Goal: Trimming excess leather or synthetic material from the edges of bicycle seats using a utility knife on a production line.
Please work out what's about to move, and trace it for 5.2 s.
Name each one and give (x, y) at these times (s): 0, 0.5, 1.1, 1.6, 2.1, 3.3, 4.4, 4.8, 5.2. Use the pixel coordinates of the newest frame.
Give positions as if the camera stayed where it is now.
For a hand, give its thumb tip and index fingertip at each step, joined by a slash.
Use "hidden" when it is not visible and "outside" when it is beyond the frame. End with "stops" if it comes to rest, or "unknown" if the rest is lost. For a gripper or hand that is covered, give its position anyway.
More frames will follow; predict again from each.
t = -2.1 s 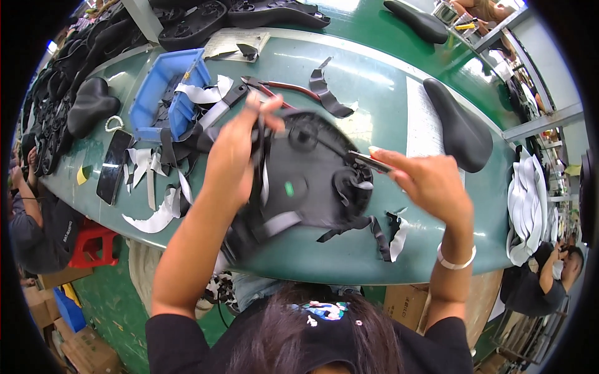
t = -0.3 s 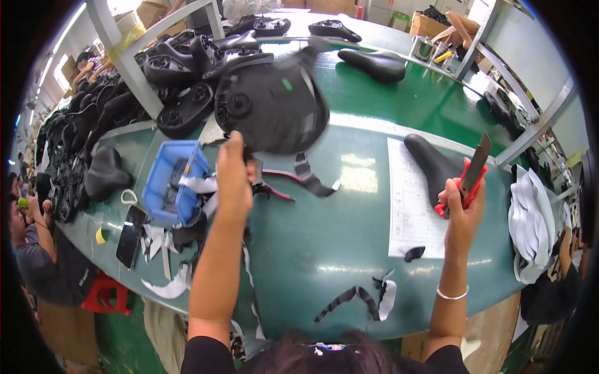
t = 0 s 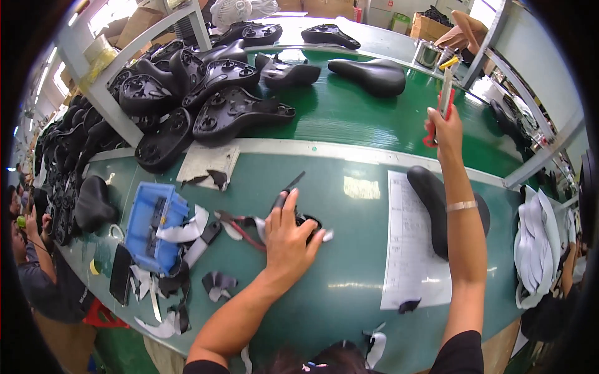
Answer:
red utility knife: (442, 110) (385, 99) (374, 322) (377, 291) (366, 296) (360, 310) (351, 297) (366, 338) (375, 333)
black bicycle seat: (371, 75) (351, 80) (332, 266) (306, 285) (282, 296) (278, 332) (307, 341) (304, 349) (300, 366)
black and white leather strip: (307, 223) (299, 222) (251, 334) hidden hidden hidden hidden hidden hidden
black and white leather strip: hidden hidden hidden hidden hidden (294, 296) (242, 310) (104, 314) (345, 331)
left hand: (319, 231)/(311, 226) (319, 252)/(317, 244) outside/(257, 370) (275, 229)/(277, 227) (290, 249)/(289, 248) (311, 302)/(296, 299) (227, 319)/(268, 325) (72, 298)/(75, 303) (347, 337)/(337, 329)
right hand: (429, 109)/(436, 100) (376, 88)/(381, 84) (380, 317)/(367, 317) (374, 301)/(381, 280) (371, 307)/(345, 295) (357, 324)/(365, 294) (366, 302)/(341, 293) (386, 348)/(366, 332) (387, 345)/(373, 327)

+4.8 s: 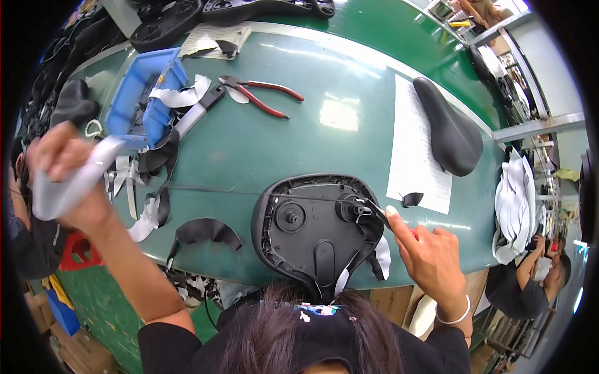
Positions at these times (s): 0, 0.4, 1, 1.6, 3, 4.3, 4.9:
red utility knife: (386, 221) (393, 219) (424, 253) (455, 175) (393, 214) (359, 222) (348, 230)
black bicycle seat: (316, 234) (329, 237) (317, 231) outside hidden hidden hidden
black bicycle seat: (450, 129) (450, 129) (450, 129) (446, 133) (277, 212) (289, 225) (288, 220)
black and white leather strip: (75, 182) (378, 195) (289, 134) hidden hidden hidden hidden
black and white leather strip: hidden hidden hidden hidden hidden (303, 164) (282, 135)
left hand: (39, 160)/(41, 169) (384, 198)/(368, 195) (330, 188)/(297, 171) (360, 254)/(343, 256) (247, 175)/(244, 160) (327, 168)/(308, 169) (255, 107)/(265, 146)
right hand: (404, 237)/(389, 211) (402, 237)/(394, 208) (404, 258)/(419, 238) (447, 170)/(452, 156) (365, 233)/(386, 198) (366, 244)/(367, 209) (352, 258)/(358, 221)

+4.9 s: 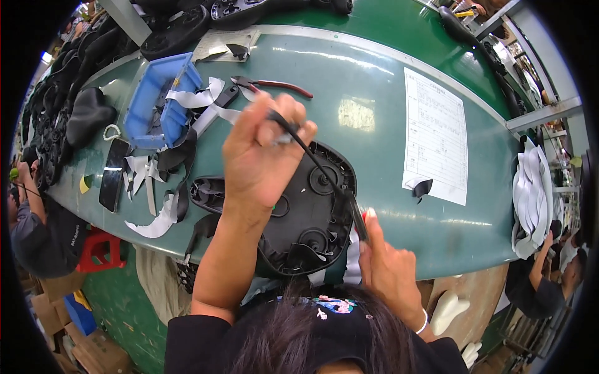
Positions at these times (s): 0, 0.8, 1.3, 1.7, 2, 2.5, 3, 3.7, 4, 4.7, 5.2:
red utility knife: (360, 222) (387, 165) (395, 215) (394, 240) (377, 273) (468, 145) (500, 106) (445, 124) (401, 177) (358, 233) (399, 149)
black bicycle seat: (295, 210) (321, 206) (321, 227) (334, 239) (334, 239) (274, 23) outside outside hidden hidden hidden
black bicycle seat: hidden hidden hidden hidden hidden (517, 86) (496, 81) (421, 60) (324, 133) (273, 189) (279, 202)
black and white leather strip: (285, 129) (252, 151) (301, 168) (313, 65) (208, 159) (315, 154) (335, 190) (335, 190) (335, 190) hidden hidden
left hand: (255, 103)/(267, 139) (254, 132)/(278, 136) (323, 176)/(307, 171) (334, 53)/(343, 86) (86, 141)/(111, 143) (279, 65)/(287, 72) (378, 121)/(371, 117) (394, 109)/(374, 91) (290, 101)/(294, 101) (240, 151)/(247, 150) (240, 185)/(209, 161)
right hand: (365, 250)/(369, 212) (400, 179)/(381, 156) (415, 235)/(400, 201) (402, 265)/(404, 233) (376, 287)/(388, 256) (461, 147)/(463, 140) (497, 98)/(502, 102) (447, 116)/(437, 114) (392, 191)/(392, 164) (361, 253)/(363, 218) (380, 167)/(389, 133)

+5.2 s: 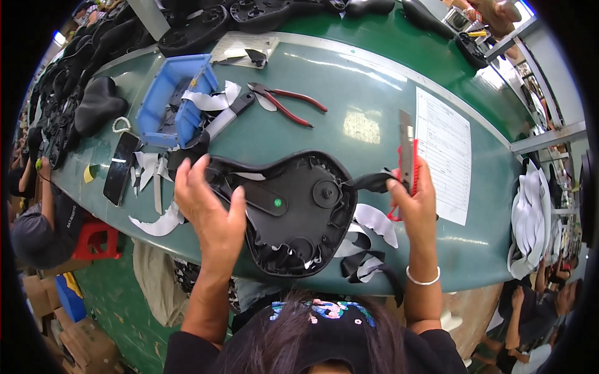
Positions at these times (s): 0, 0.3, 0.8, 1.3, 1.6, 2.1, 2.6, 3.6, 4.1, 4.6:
red utility knife: (406, 166) (387, 191) (363, 189) (368, 190) (360, 169) (365, 163) (389, 205) (414, 261) (466, 102) (382, 3)
black bicycle seat: (285, 210) (289, 218) (291, 210) (294, 199) (294, 196) (329, 219) (328, 228) (328, 228) (299, 0) outside
black bicycle seat: (426, 18) (426, 18) (426, 18) (426, 18) (426, 18) (426, 18) (426, 18) (426, 18) (426, 18) (407, 11)
black and white leather strip: (373, 181) (333, 184) (336, 164) (317, 144) (316, 138) (265, 204) (273, 152) (289, 51) (311, 132) (330, 116)
left hand: (249, 190)/(220, 164) (338, 191)/(335, 180) (343, 169)/(328, 176) (322, 150)/(320, 141) (319, 141)/(308, 133) (252, 195)/(281, 183) (247, 157)/(251, 138) (323, 64)/(281, 38) (264, 36)/(275, 44) (375, 121)/(371, 114)
right hand: (386, 183)/(397, 151) (376, 212)/(384, 174) (375, 209)/(364, 177) (377, 207)/(372, 175) (370, 190)/(362, 158) (379, 169)/(354, 158) (412, 218)/(396, 194) (399, 272)/(420, 245) (450, 96)/(461, 90) outside

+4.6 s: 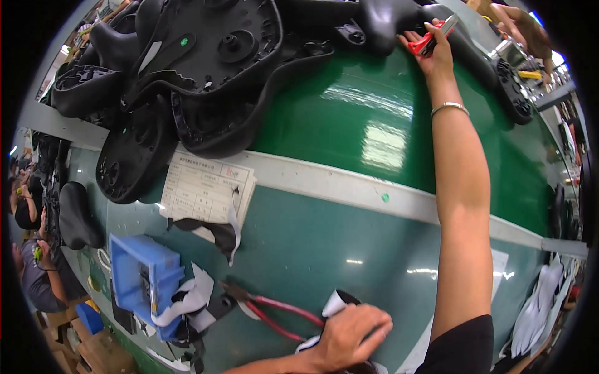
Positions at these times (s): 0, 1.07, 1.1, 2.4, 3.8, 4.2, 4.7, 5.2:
red utility knife: (431, 37) outside outside outside outside outside outside outside
black bicycle seat: (459, 45) outside outside outside outside outside outside outside
black and white leather strip: hidden hidden hidden outside (257, 355) outside outside outside
left hand: (386, 326)/(384, 321) (297, 373)/(307, 349) (293, 373)/(301, 347) outside/(209, 359) (256, 357)/(257, 351) outside outside unknown
right hand: (422, 26)/(430, 20) outside outside outside outside outside outside outside

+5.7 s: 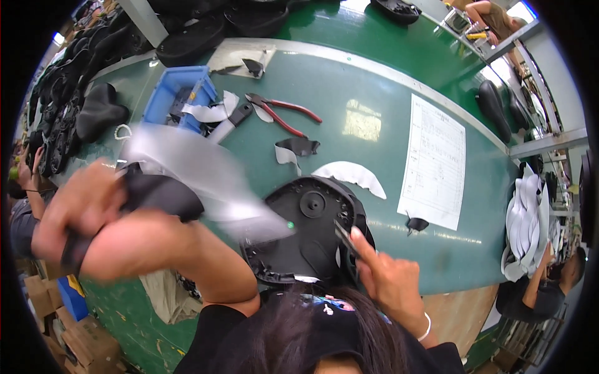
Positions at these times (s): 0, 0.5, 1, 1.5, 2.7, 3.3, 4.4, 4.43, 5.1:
red utility knife: (348, 243) (441, 215) (442, 116) (393, 17) (380, 212) (395, 178) (373, 206) (371, 195) (389, 192)
black bicycle seat: (304, 234) (299, 168) (273, 29) stops
black bicycle seat: (396, 9) (396, 9) (396, 9) outside (325, 190) (301, 218) (315, 215) (314, 211) (333, 237)
black and white leather strip: (168, 187) (252, 150) (287, 131) (287, 131) hidden hidden hidden hidden hidden
left hand: (66, 237)/(95, 201) (264, 137)/(264, 150) (355, 215)/(365, 210) (365, 173)/(363, 169) (330, 138)/(324, 136) (264, 189)/(250, 174) (348, 176)/(338, 158) (343, 167)/(336, 150) (181, 220)/(219, 224)
right hand: (365, 259)/(361, 228) (430, 214)/(435, 206) (433, 116)/(434, 107) (383, 13)/(391, 10) (389, 236)/(385, 207) (379, 192)/(391, 167) (381, 224)/(382, 192) (380, 221)/(380, 189) (403, 199)/(376, 184)

